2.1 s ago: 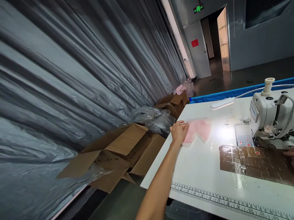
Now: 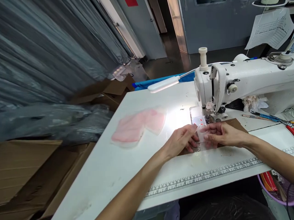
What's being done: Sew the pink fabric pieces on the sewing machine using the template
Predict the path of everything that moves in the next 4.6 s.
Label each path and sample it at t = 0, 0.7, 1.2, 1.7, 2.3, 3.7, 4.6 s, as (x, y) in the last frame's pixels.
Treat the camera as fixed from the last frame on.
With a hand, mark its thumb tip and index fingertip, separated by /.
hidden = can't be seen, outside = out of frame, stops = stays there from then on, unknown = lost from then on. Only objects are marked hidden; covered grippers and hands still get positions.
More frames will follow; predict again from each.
sheer pale pink fabric piece: (206, 137) (205, 134) (203, 134) (202, 133) (203, 132) (205, 131) (202, 130)
left hand: (197, 126)/(199, 129) (199, 138)/(201, 134) (205, 151)/(206, 153) (205, 149)/(207, 149) (207, 148)/(209, 148) (205, 130)/(205, 125) (204, 129)/(206, 123)
right hand: (203, 136)/(199, 133) (212, 132)/(205, 127) (215, 132)/(206, 128) (212, 132)/(205, 127) (216, 131)/(206, 130) (216, 135)/(206, 135) (214, 135)/(206, 133)

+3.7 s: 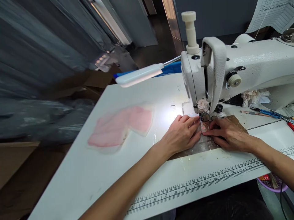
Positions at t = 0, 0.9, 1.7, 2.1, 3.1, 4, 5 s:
sheer pale pink fabric piece: (199, 131) (197, 130) (198, 130) (198, 130) (197, 124) (197, 121) (196, 124)
left hand: (200, 130)/(200, 124) (198, 129)/(201, 122) (199, 129)/(202, 122) (200, 129)/(202, 122) (201, 130)/(202, 126) (200, 135)/(201, 138) (202, 137)/(201, 140)
right hand: (212, 136)/(201, 135) (211, 135)/(201, 133) (211, 134)/(202, 133) (212, 134)/(202, 133) (210, 133)/(201, 128) (214, 123)/(209, 127) (210, 131)/(201, 128)

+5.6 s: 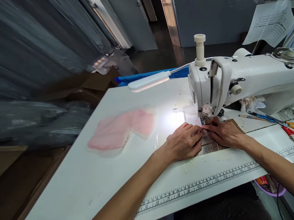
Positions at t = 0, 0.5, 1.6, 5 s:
sheer pale pink fabric piece: (197, 122) (195, 121) (194, 116) (186, 111)
left hand: (201, 139)/(202, 137) (200, 139)/(202, 131) (201, 136)/(199, 125) (176, 106)/(182, 104)
right hand: (209, 131)/(203, 127) (210, 132)/(203, 130) (213, 120)/(214, 126) unknown

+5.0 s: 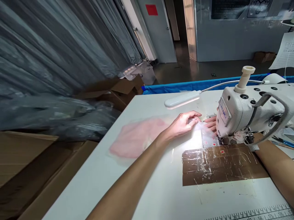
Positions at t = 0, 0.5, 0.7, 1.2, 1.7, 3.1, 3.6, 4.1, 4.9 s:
sheer pale pink fabric piece: (205, 126) (199, 122) (194, 116) (186, 122) (194, 114) hidden hidden hidden hidden
sheer pale pink fabric piece: hidden hidden hidden hidden hidden (134, 144) (136, 143) (187, 163) (226, 165)
left hand: (196, 120)/(201, 119) (194, 121)/(196, 121) (190, 118)/(193, 112) (187, 134)/(186, 123) (191, 117)/(199, 118) (130, 134)/(132, 133) (128, 135)/(131, 136) (178, 153)/(182, 153) (219, 172)/(218, 165)

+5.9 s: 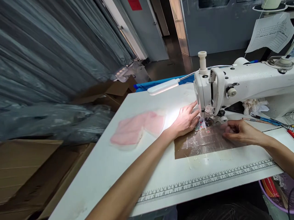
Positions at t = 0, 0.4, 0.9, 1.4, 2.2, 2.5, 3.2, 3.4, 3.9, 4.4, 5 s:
sheer pale pink fabric piece: (212, 128) (200, 140) (200, 137) (198, 137) (198, 137) (199, 137) (199, 137) (201, 136) (201, 132) stops
right hand: (221, 135)/(219, 132) (198, 132)/(195, 135) (211, 134)/(205, 131) (213, 136)/(205, 134) (215, 136)/(206, 135) (216, 136)/(206, 135) (217, 143)/(207, 142) (217, 142)/(207, 142) (213, 137)/(205, 136) stops

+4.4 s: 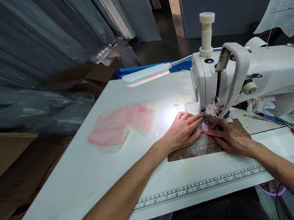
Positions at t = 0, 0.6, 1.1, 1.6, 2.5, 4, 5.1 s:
sheer pale pink fabric piece: (198, 131) (199, 130) (199, 127) (199, 125) (198, 122) (200, 124) (198, 121)
left hand: (201, 129)/(203, 121) (202, 130)/(203, 122) (203, 131)/(203, 132) (204, 135)/(204, 129) (202, 131)/(203, 131) (205, 136)/(205, 138) (205, 143)/(207, 139)
right hand: (214, 137)/(203, 134) (214, 137)/(204, 134) (214, 137)/(205, 134) (213, 137)/(204, 130) (220, 129)/(210, 125) (213, 131)/(204, 128) (211, 131)/(204, 128)

